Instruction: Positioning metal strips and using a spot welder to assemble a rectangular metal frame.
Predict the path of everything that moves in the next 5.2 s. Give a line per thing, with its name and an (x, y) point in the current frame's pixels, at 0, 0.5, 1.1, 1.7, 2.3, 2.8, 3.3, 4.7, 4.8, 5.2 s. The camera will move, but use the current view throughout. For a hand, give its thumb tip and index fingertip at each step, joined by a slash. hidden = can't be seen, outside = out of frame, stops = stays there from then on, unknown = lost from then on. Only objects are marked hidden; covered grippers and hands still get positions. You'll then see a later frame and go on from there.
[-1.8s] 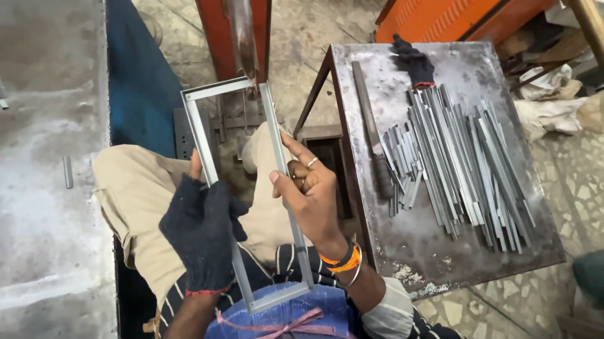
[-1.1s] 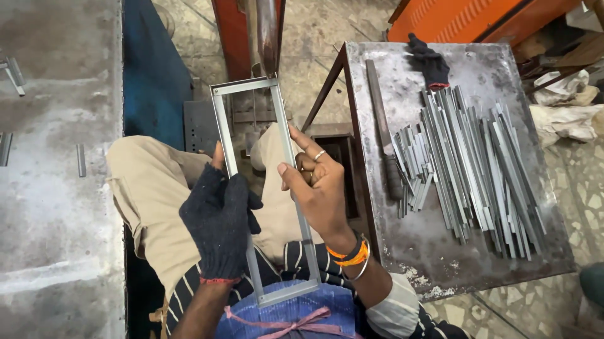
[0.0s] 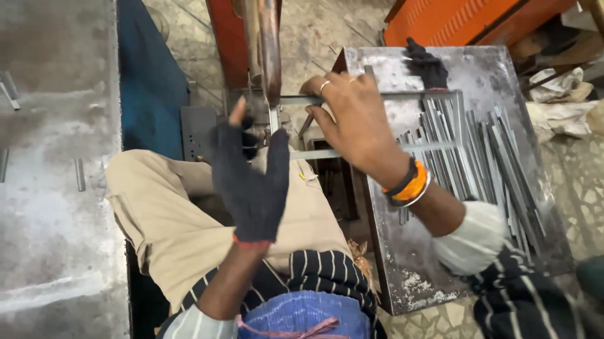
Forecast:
rectangular metal frame: (368, 124) (366, 118) (353, 121) (272, 190) (167, 150) (153, 147) (167, 150) (3, 200) (52, 206) (52, 206)
left hand: (283, 132)/(257, 105) (282, 119)/(274, 108) (280, 124)/(268, 103) (307, 150)/(309, 136) (166, 96)/(205, 115) (151, 89)/(184, 132) (169, 89)/(193, 134) (119, 149)/(117, 155) (162, 135)/(157, 135) (310, 143)/(300, 146)
right hand: (312, 111)/(311, 91) (315, 107)/(300, 94) (320, 123)/(299, 98) (233, 163)/(221, 135) (284, 140)/(293, 108) (279, 130)/(282, 111) (284, 130)/(284, 108) (248, 184)/(255, 180) (275, 174)/(281, 171) (403, 161)/(405, 162)

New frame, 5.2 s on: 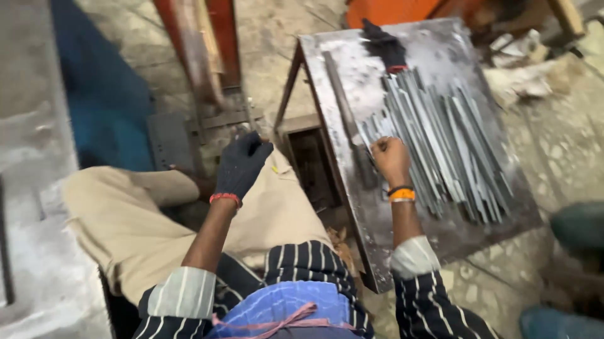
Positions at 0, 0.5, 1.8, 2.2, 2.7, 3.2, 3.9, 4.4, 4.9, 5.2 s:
short metal strip: hidden hidden (325, 147) (322, 143) (311, 142) (231, 153) (212, 123) (213, 125) (223, 157) (365, 40)
rectangular frame of metal strips: hidden hidden hidden hidden (429, 106) (322, 126) (312, 110) (314, 105) (315, 110) (326, 105)
left hand: (268, 143)/(260, 147) (293, 148)/(290, 149) (329, 138)/(335, 144) (323, 133)/(330, 136) (310, 131)/(313, 126) (237, 160)/(228, 138) (217, 131)/(205, 111) (216, 129)/(203, 112) (204, 140)/(210, 124) (259, 160)/(288, 169)
right hand: (372, 145)/(375, 146) (404, 140)/(407, 139) (361, 141)/(359, 143) (410, 132)/(414, 133) (422, 113)/(433, 100) (291, 122)/(294, 107) (258, 121)/(259, 101) (258, 120)/(263, 103) (265, 122)/(269, 108) (323, 93)/(307, 102)

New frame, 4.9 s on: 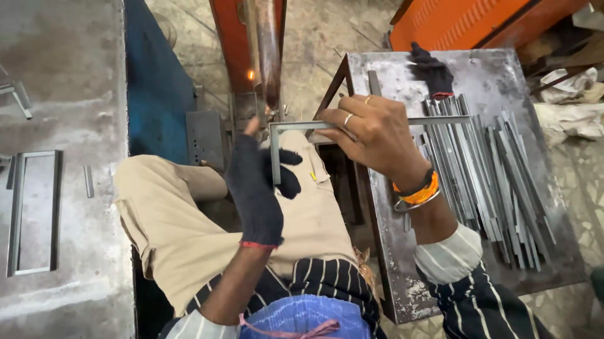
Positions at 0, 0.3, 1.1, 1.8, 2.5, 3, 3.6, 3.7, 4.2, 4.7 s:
short metal strip: (275, 155) (434, 62) (333, 195) (242, 172) (227, 168) (198, 167) (99, 177) (85, 182) (57, 186) (40, 191)
rectangular frame of metal strips: (371, 123) (382, 119) (294, 146) (302, 147) (294, 137) (272, 134) (203, 132) (188, 134) (167, 136) (154, 136)
short metal strip: hidden hidden hidden hidden hidden (426, 154) (323, 136) (315, 133) (293, 131) (278, 125)
left hand: (262, 137)/(266, 122) (304, 164)/(328, 176) (302, 155)/(309, 148) (329, 146)/(315, 142) (329, 133)/(309, 136) (313, 128)/(291, 132) (263, 131)/(234, 134) (249, 129)/(220, 133) (233, 126)/(203, 135) (225, 125)/(192, 137)
right hand: (320, 128)/(326, 115) (386, 108)/(367, 114) (317, 214)/(320, 230) (417, 156)/(422, 159) (413, 162)/(419, 164) (424, 149)/(428, 152) (317, 140)/(324, 116) (310, 139)/(316, 117) (288, 133)/(294, 112) (275, 127)/(279, 109)

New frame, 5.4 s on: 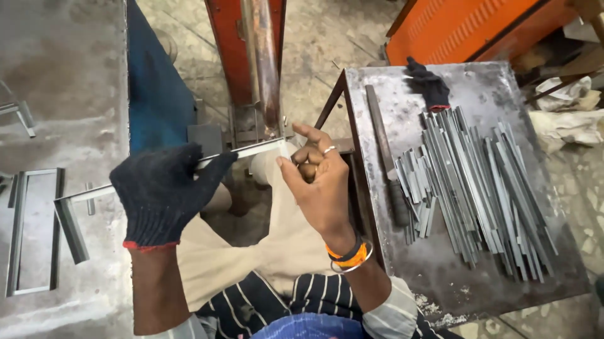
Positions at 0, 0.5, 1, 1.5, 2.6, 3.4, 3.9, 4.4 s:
short metal strip: (72, 231) (249, 244) (347, 251) (348, 255) (353, 259) (324, 325) (304, 327) (299, 328)
rectangular frame of metal strips: (172, 170) (308, 170) (332, 171) (331, 176) (340, 180) (289, 221) (276, 225) (276, 225)
short metal strip: (287, 156) (368, 144) (360, 101) (358, 105) (369, 111) (268, 123) (250, 124) (245, 125)
long metal strip: hidden hidden hidden hidden (474, 160) (324, 218) (304, 216) (307, 216)
left hand: (229, 149)/(198, 163) (321, 161)/(314, 164) (340, 146)/(339, 157) (338, 150)/(338, 159) (348, 155)/(347, 163) (265, 202)/(242, 163) (245, 198)/(224, 165) (243, 197)/(222, 164)
right hand: (283, 160)/(295, 126) (399, 151)/(388, 154) (435, 165)/(439, 167) (447, 166)/(447, 168) (470, 166)/(473, 166) (308, 178)/(316, 140) (285, 169)/(290, 134) (286, 172)/(289, 135)

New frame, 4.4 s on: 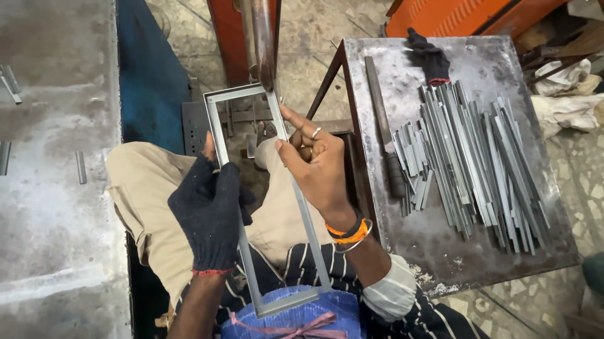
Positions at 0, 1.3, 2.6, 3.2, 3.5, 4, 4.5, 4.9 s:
rectangular frame of metal strips: (267, 200) (341, 143) (359, 114) (361, 115) (363, 113) (365, 115) (367, 121) (333, 155)
left hand: (233, 169)/(211, 134) (307, 193)/(289, 169) (273, 118)/(262, 99) (270, 115)/(271, 120) (269, 113)/(262, 102) (271, 117)/(260, 101) (267, 123)/(252, 102) (285, 140)/(287, 145)
right hand: (278, 145)/(283, 106) (312, 121)/(292, 89) (299, 103)/(285, 88) (298, 101)/(285, 88) (300, 100)/(287, 88) (302, 101)/(285, 87) (302, 108)/(287, 98) (270, 135)/(253, 123)

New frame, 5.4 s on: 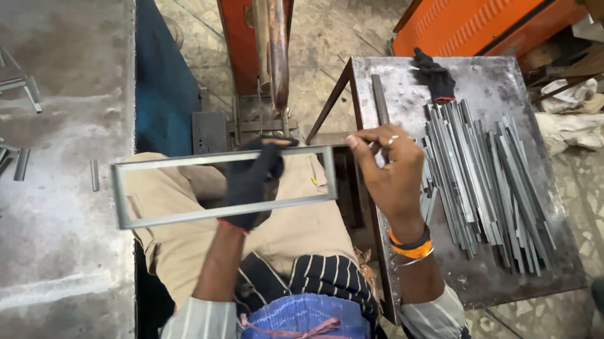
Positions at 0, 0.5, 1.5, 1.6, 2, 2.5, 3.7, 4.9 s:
rectangular frame of metal strips: (225, 186) (193, 181) (186, 179) (195, 184) (109, 200) (29, 239) hidden hidden
left hand: (276, 146)/(289, 147) (168, 131)/(206, 166) (188, 116)/(209, 163) (192, 118)/(215, 164) (176, 128)/(195, 154) (65, 242)/(50, 239) (391, 190)/(382, 187) (393, 181)/(387, 178)
right hand: (350, 139)/(352, 132) (296, 154)/(300, 129) (295, 149)/(297, 130) (301, 148)/(303, 132) (268, 168)/(269, 159) (244, 219)/(246, 210) (446, 168)/(449, 170) (456, 164)/(468, 155)

